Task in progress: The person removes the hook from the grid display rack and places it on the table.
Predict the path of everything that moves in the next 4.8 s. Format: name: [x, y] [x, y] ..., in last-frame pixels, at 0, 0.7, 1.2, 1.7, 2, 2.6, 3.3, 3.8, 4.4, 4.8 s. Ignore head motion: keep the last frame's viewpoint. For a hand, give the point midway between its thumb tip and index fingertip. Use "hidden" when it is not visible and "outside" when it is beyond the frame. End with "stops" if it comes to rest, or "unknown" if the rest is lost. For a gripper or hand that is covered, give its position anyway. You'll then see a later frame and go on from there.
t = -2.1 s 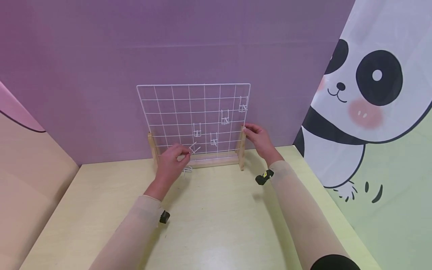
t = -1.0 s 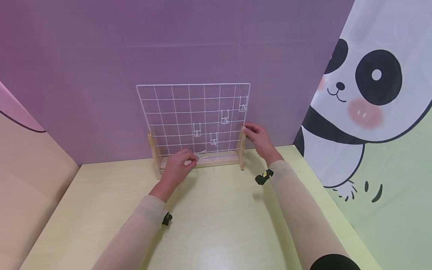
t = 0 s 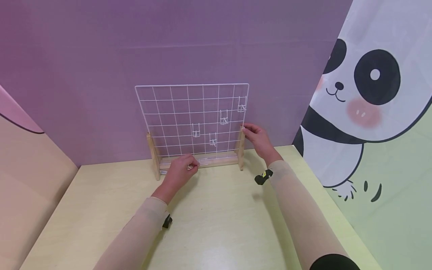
left hand: [193, 166] [193, 169] [192, 171] [193, 172] [195, 175] [194, 175] [193, 174] [193, 171] [191, 153] [190, 141]

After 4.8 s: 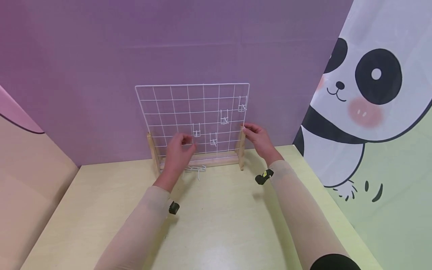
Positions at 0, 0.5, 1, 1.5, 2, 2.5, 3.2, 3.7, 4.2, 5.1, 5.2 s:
white wire hook: [196, 132] [196, 132] [196, 132] [197, 131] [196, 126] [194, 126] [191, 133] [192, 137] [195, 141] [204, 148] [205, 148]
left hand: [190, 141] [192, 137] [193, 137] [193, 137] [190, 130] [189, 130] [185, 137] [186, 141] [188, 144] [193, 151] [193, 151]

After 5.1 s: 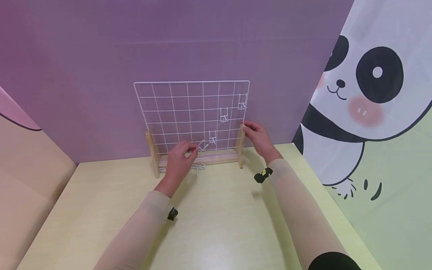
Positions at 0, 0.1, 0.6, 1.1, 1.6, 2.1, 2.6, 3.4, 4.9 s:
white wire hook: [203, 146] [204, 146] [206, 148] [209, 151] [212, 154] [215, 155] [216, 156] [216, 158] [216, 160]
left hand: [192, 149] [193, 149] [196, 151] [199, 153] [202, 155] [205, 156] [206, 157] [206, 161] [206, 166]

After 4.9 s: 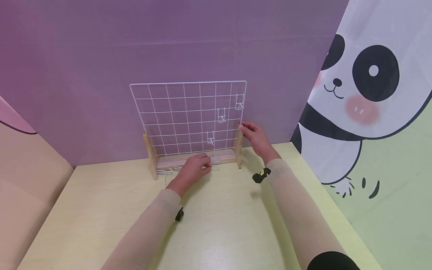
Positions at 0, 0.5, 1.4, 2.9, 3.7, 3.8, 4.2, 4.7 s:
left hand: [204, 167] [205, 169] [206, 172] [205, 147] [208, 145] stops

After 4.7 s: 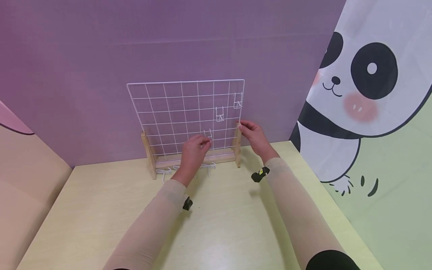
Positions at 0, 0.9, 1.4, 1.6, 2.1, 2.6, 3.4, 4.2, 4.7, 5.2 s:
white wire hook: [208, 137] [211, 136] [214, 138] [216, 138] [219, 140] [222, 142] [223, 153] [225, 158] [225, 162] [224, 164]
left hand: [206, 142] [208, 139] [209, 141] [210, 142] [211, 144] [213, 146] [213, 153] [215, 159] [215, 161] [215, 164]

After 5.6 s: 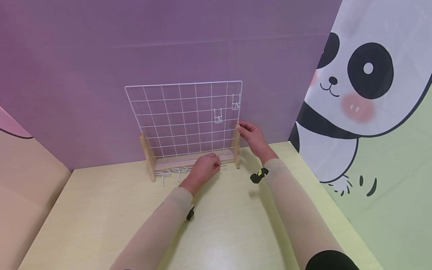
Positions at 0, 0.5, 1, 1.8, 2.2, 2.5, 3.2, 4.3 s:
left hand: [213, 166] [214, 167] [216, 170] [217, 171] [217, 171] [216, 170] [215, 148] [219, 124]

